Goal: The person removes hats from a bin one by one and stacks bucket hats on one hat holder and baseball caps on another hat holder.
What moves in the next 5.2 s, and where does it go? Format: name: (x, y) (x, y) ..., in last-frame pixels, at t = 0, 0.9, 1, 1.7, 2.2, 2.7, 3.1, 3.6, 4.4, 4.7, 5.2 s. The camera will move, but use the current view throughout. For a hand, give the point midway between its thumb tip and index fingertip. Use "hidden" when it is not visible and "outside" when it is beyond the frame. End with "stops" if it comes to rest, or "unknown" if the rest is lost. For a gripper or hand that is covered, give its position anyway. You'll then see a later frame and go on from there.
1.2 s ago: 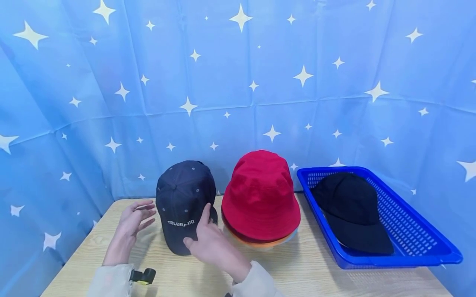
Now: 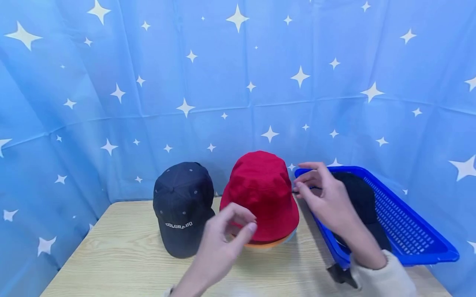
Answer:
plain black baseball cap: (357, 205) (357, 205) (357, 205) (352, 212) (353, 206) (356, 202) (363, 195) (359, 180) (369, 206) (360, 209) (354, 197)
left hand: (261, 224) (338, 247) (338, 242) (334, 234) (335, 233) (335, 234) (335, 234) (331, 229) (338, 225) (333, 230) (329, 224)
right hand: (303, 175) (358, 169) (359, 172) (359, 177) (364, 172) (369, 165) (376, 154) (385, 143) (386, 152) (386, 155) (410, 165)

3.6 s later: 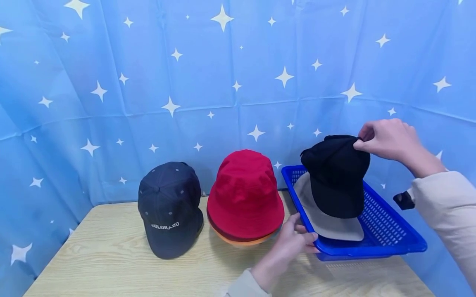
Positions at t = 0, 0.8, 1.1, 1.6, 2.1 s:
plain black baseball cap: (337, 173) (340, 191) (334, 195) (332, 188) (331, 181)
left hand: (315, 223) (322, 219) (316, 224) (313, 218) (304, 214)
right hand: (363, 141) (363, 149) (364, 152) (385, 160) (361, 184)

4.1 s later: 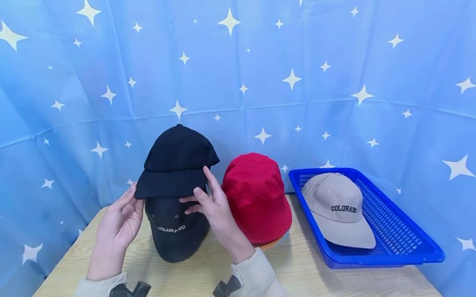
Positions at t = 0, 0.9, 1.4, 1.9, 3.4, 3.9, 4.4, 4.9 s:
plain black baseball cap: (177, 163) (176, 163) (177, 175) (169, 194) (177, 208) stops
right hand: (205, 177) (204, 179) (202, 189) (190, 217) (195, 241) (192, 240) (188, 227) (210, 212)

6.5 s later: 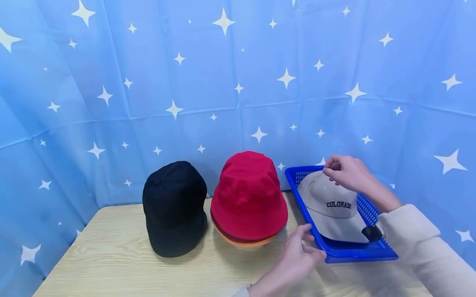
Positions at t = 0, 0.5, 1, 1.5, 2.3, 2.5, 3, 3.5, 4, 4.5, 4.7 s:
beige Colorado baseball cap: (332, 205) (331, 204) (334, 211) (334, 195) (336, 175) (335, 176) (330, 190) (334, 190) (327, 179) (287, 176) (259, 174)
left hand: (325, 239) (323, 233) (326, 236) (326, 234) (323, 224) (326, 223) (325, 228) (324, 226) (312, 220) (271, 216) (242, 215)
right hand: (329, 170) (336, 170) (340, 181) (346, 162) (362, 141) (364, 140) (366, 147) (394, 151) (376, 180) (326, 187) (300, 182)

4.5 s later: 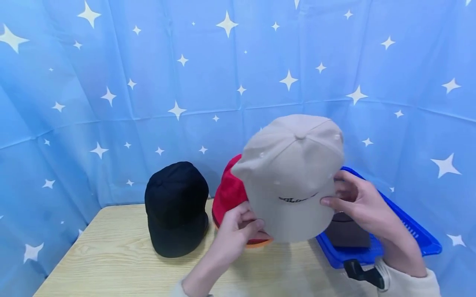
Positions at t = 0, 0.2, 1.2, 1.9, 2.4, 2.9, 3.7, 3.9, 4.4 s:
beige Colorado baseball cap: (291, 176) (261, 173) (165, 153) (178, 165) (172, 171) (168, 183) (170, 199) (170, 202) (171, 206)
left hand: (273, 217) (244, 216) (152, 190) (150, 187) (136, 194) (139, 201) (148, 212) (148, 214) (150, 220)
right hand: (327, 188) (302, 183) (207, 172) (205, 180) (197, 186) (194, 194) (191, 210) (189, 212) (188, 219)

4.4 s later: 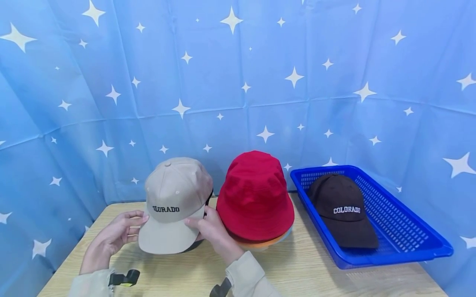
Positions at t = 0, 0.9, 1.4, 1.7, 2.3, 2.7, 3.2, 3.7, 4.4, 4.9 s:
left hand: (154, 217) (157, 221) (160, 222) (162, 222) (161, 222) (159, 218) (158, 215) (143, 196) (200, 201) (293, 254)
right hand: (191, 217) (194, 227) (196, 230) (198, 230) (203, 225) (205, 225) (200, 220) (191, 214) (256, 193) (318, 162)

